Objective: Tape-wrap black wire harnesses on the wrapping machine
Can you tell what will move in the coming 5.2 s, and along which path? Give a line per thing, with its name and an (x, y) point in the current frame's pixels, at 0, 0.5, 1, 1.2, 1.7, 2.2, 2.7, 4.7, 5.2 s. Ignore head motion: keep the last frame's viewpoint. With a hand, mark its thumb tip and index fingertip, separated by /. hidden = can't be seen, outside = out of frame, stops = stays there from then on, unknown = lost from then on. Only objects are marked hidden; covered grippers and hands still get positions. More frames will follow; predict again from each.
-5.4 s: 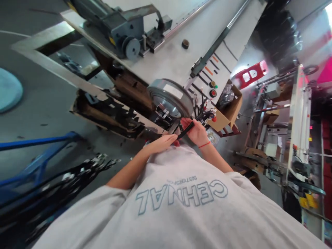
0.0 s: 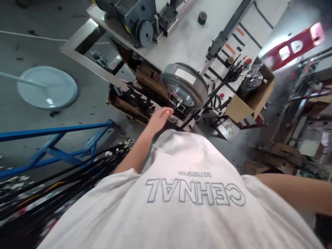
black wire harness with coloured connectors: (191, 119) (207, 109) (223, 105) (220, 111) (223, 117) (226, 108) (219, 111) (167, 111) (170, 100)
left hand: (170, 111)/(173, 111) (199, 119)/(198, 119) (208, 122)/(204, 126) (200, 125)/(200, 128) (201, 125)/(201, 132) (204, 123)/(198, 132) (215, 110)/(214, 122) (164, 116)/(166, 120) (165, 94)/(166, 98)

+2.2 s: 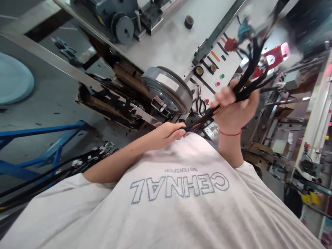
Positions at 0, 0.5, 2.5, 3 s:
black wire harness with coloured connectors: (207, 116) (200, 120) (150, 115) (154, 103)
left hand: (187, 131)/(182, 138) (197, 119)/(196, 129) (146, 121)/(149, 124) (147, 97)/(149, 101)
right hand: (250, 84)/(237, 93) (233, 82)/(224, 84) unknown

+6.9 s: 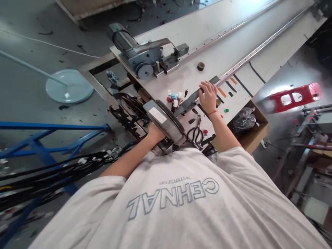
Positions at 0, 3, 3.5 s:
dark grey sliding clamp bar: (196, 97) (207, 91) (207, 91)
right hand: (203, 90)/(201, 88) (211, 130)/(219, 133) (211, 130)/(218, 133)

